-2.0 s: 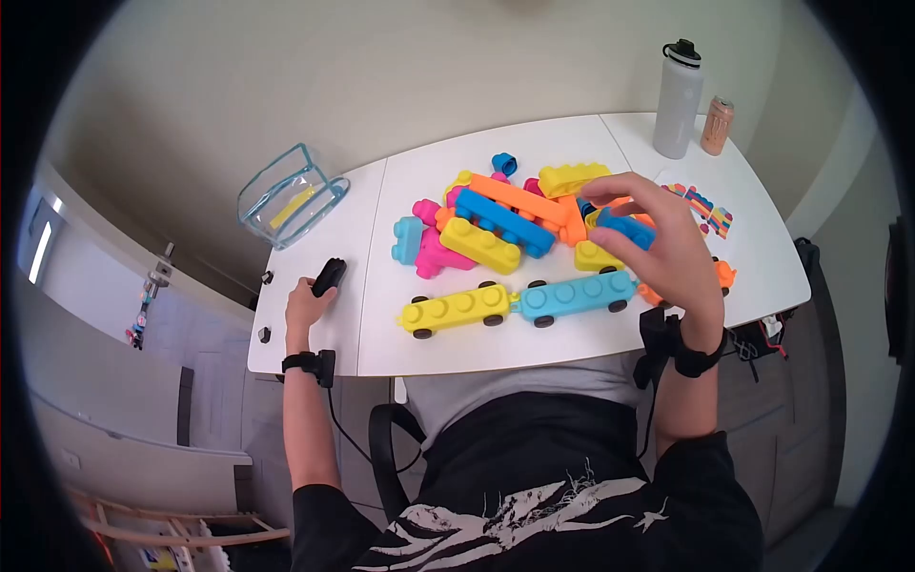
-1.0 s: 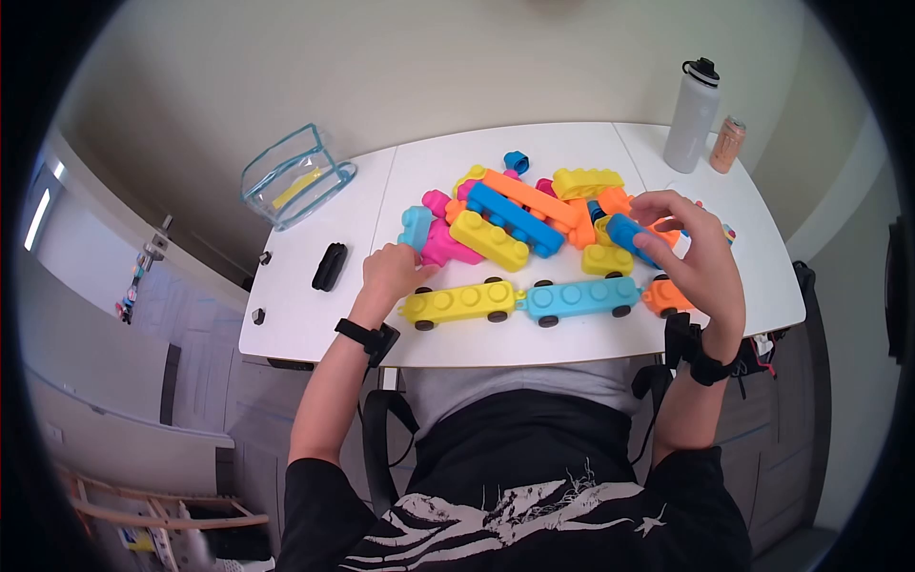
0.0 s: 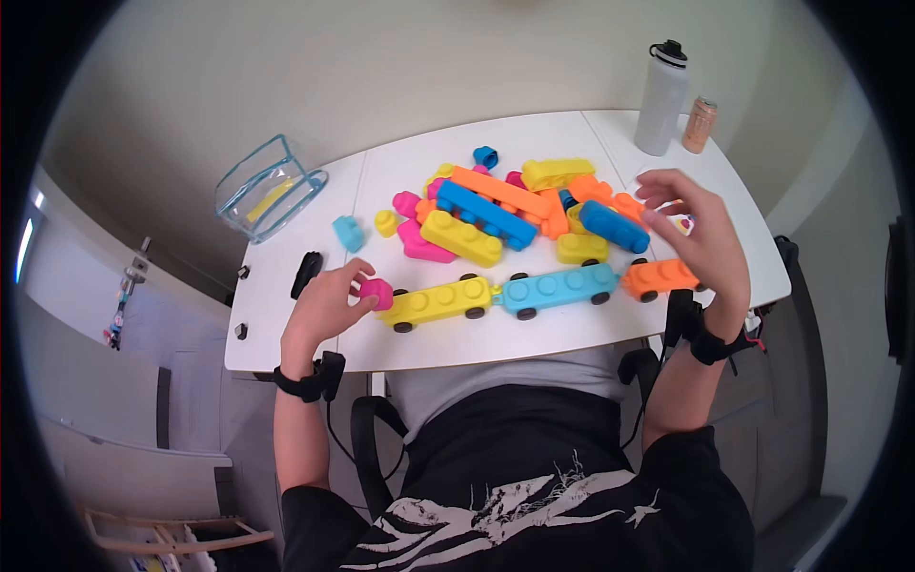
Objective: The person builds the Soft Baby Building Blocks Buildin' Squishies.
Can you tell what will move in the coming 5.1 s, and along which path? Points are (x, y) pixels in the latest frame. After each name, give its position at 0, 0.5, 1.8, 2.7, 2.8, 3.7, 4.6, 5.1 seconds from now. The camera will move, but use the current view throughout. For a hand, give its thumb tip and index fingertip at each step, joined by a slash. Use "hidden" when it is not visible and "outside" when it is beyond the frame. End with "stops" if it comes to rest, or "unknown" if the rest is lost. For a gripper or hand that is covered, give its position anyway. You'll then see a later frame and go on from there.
small pink block: (376, 295) (394, 303) stops
long orange block: (500, 192) (500, 192) (500, 192) (500, 192) (500, 192) (486, 181) (399, 191) (401, 193)
left hand: (375, 298)/(367, 274) (393, 310)/(394, 287) (402, 260)/(415, 232) (418, 210)/(415, 199) (430, 201)/(430, 187) (452, 182)/(461, 162) (401, 190)/(389, 182) (441, 172)/(430, 166)
right hand: (644, 209)/(641, 178) (716, 185)/(716, 168) (678, 197)/(678, 174) (711, 186)/(712, 169) (706, 189)/(707, 172) (665, 213)/(664, 184) (652, 219)/(652, 188) (651, 221)/(650, 188)

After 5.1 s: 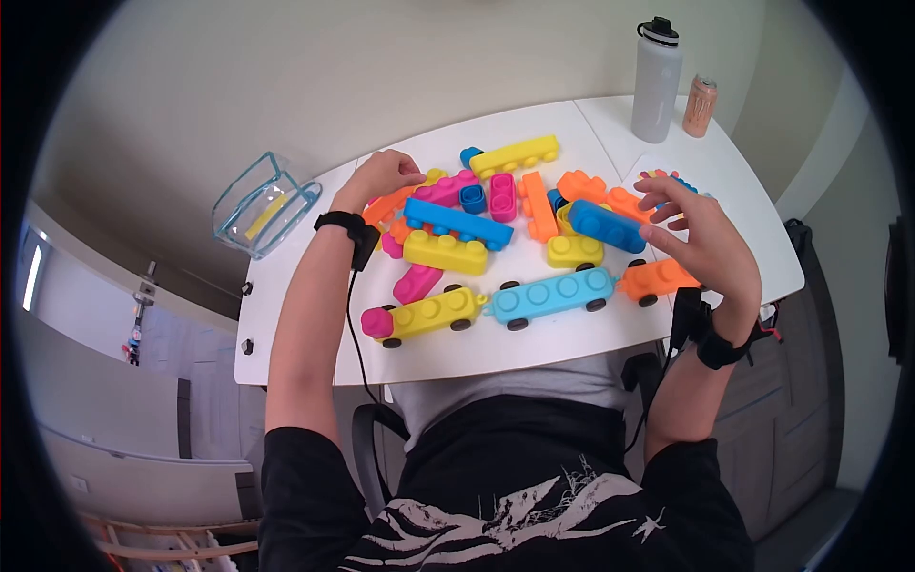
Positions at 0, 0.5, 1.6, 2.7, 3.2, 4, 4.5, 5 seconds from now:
pink three-stud block: (446, 189) (438, 183) (427, 302) (423, 314) stops
small yellow block: (375, 239) (375, 239) (375, 239) (375, 239) (375, 239) (366, 242) (360, 284) (391, 311)
left hand: (423, 179)/(413, 173) (421, 174)/(412, 166) (392, 310)/(391, 294) (395, 321)/(394, 301) (358, 262)/(352, 248) (367, 248)/(356, 225) (359, 298)/(360, 265) (388, 325)/(386, 296)
right hand: (638, 224)/(638, 185) (636, 230)/(636, 187) (487, 322)/(464, 278) (479, 328)/(454, 300) stops

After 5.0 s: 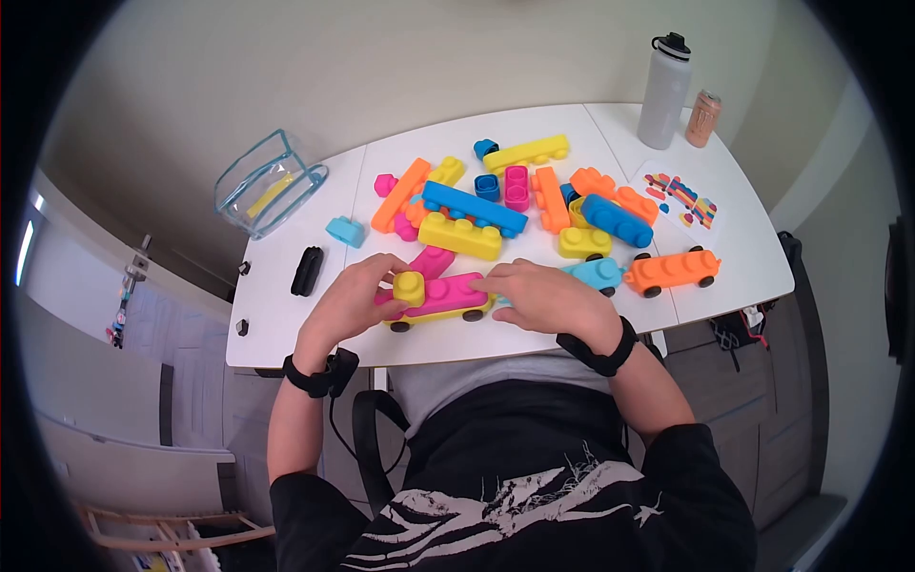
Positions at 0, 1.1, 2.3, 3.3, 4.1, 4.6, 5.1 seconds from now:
light blue two-stud block: (345, 230) (345, 230) (339, 218) (443, 277) (451, 286) stops
small orange block: hidden hidden hidden hidden hidden (416, 211) (435, 190)
left hand: (405, 302)/(404, 274) (389, 298)/(394, 269) (338, 230)/(327, 206) (433, 300)/(435, 255) (439, 302)/(438, 270) (403, 220)/(404, 207) (422, 198)/(421, 179)
right hand: (499, 315)/(475, 281) (501, 315)/(480, 283) (500, 317)/(474, 281) (485, 287)/(467, 255) (492, 294)/(476, 275) (494, 294)/(479, 275) (497, 304)/(477, 276)

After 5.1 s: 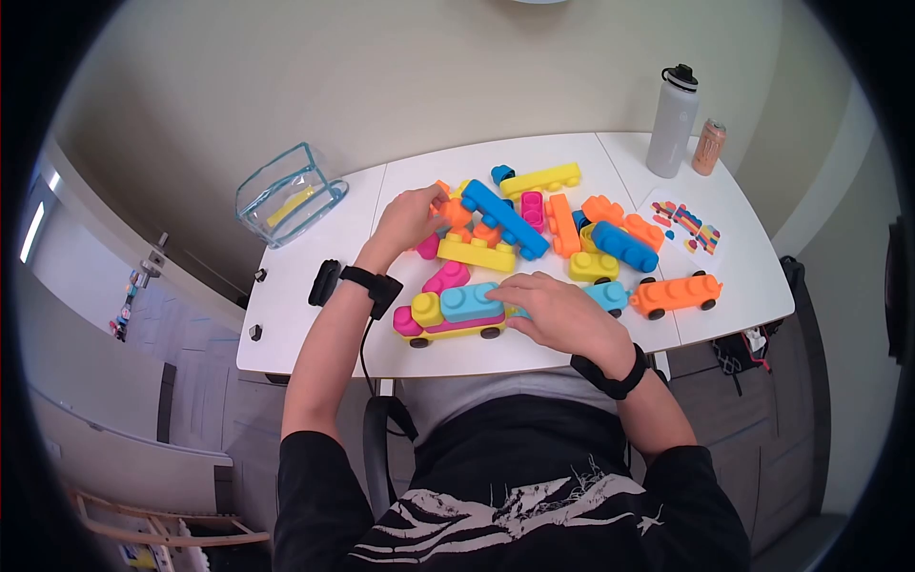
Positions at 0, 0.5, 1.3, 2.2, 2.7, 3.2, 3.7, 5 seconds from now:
small orange block: (455, 212) (423, 241) (447, 294) (355, 295) stops
small orange block: (459, 235) (459, 235) (459, 235) (438, 213) (428, 202) (477, 284) (461, 293) (441, 301)
light blue wheeled base: (599, 296) (599, 296) (599, 296) (599, 296) (599, 296) (576, 303) (570, 304) (541, 312)
left hand: (443, 219)/(441, 201) (415, 236)/(421, 216) (436, 293)/(446, 265) (455, 231)/(442, 219) (419, 204)/(420, 188) (466, 281)/(478, 259) (454, 288)/(467, 268) (428, 301)/(438, 281)
right hand: (512, 321)/(493, 294) (515, 327)/(491, 293) (516, 332)/(492, 295) (516, 336)/(487, 294) (516, 330)/(492, 286) (534, 315)/(522, 273) (545, 320)/(535, 282) (520, 328)/(500, 297)

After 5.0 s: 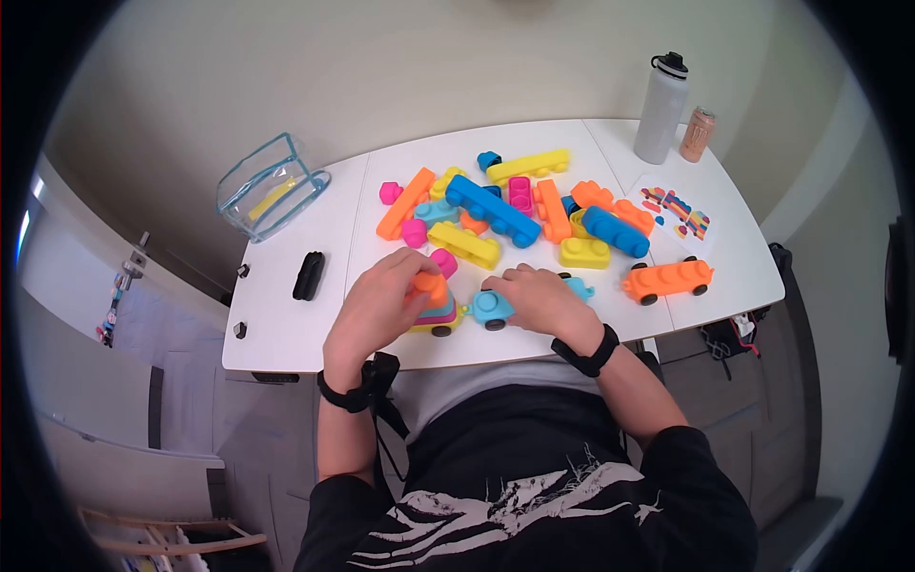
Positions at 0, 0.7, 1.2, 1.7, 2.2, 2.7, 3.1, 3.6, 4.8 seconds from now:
long orange block: (406, 203) (406, 203) (406, 203) (406, 203) (409, 185) (361, 185) (448, 227) (462, 294) (466, 299)
small orange block: (430, 290) (359, 287) stops
yellow wheeled base: (430, 326) (329, 320) stops
light blue wheeled base: (532, 299) (466, 313) stops
left hand: (418, 290)/(427, 269) (363, 278)/(375, 240) (338, 252)/(332, 219) (314, 239)/(306, 217) (304, 248)/(296, 227) (327, 247)/(306, 210) (426, 275)/(420, 218) (433, 298)/(444, 270) (440, 308)/(451, 277)
right hand: (511, 315)/(490, 285) (525, 284)/(512, 250) (537, 266)/(527, 233) (400, 247)/(381, 226) (397, 230)/(381, 221) (369, 199)/(369, 173) (494, 211)/(483, 179) (514, 295)/(501, 269) (516, 300)/(503, 278)

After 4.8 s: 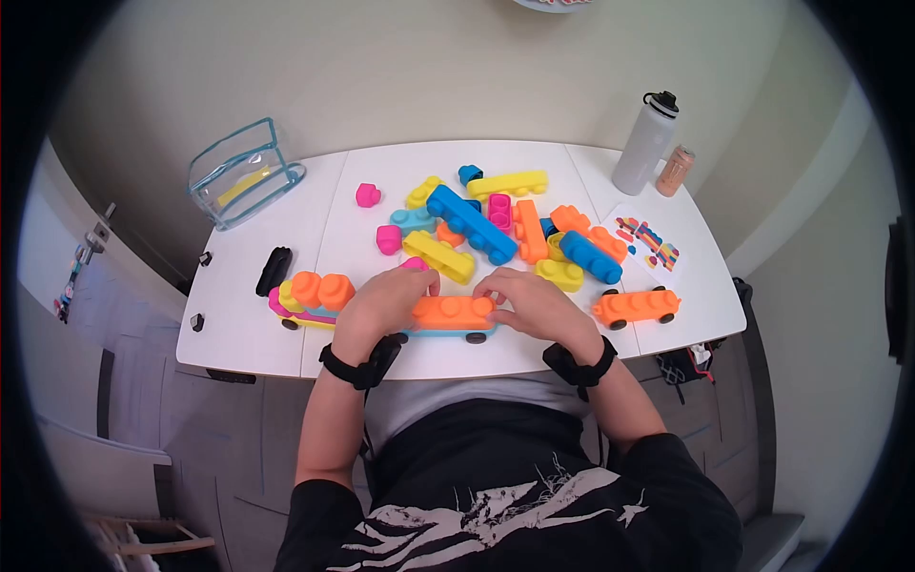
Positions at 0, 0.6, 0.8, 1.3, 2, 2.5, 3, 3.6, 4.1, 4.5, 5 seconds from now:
small dark blue block: (549, 226) (545, 215) (544, 212) (541, 203) (419, 287) (389, 297) stops
left hand: (413, 318)/(427, 288) (392, 301)/(393, 255) (391, 301)/(393, 257) (395, 289)/(396, 249) (423, 308)/(427, 262) (377, 300)/(388, 271) (380, 311)/(388, 276) (382, 316)/(387, 269) (387, 308)/(388, 262) (388, 307)/(389, 264) (401, 275)/(396, 223)
right hand: (491, 316)/(480, 293) (547, 217)/(540, 207) (550, 223)/(548, 220) (552, 204)/(546, 187) (452, 302)/(434, 273) (472, 316)/(455, 292) (474, 317)/(458, 293) (477, 280)/(468, 258) (477, 284)/(462, 265) (473, 286)/(457, 264) (498, 263)/(477, 241)

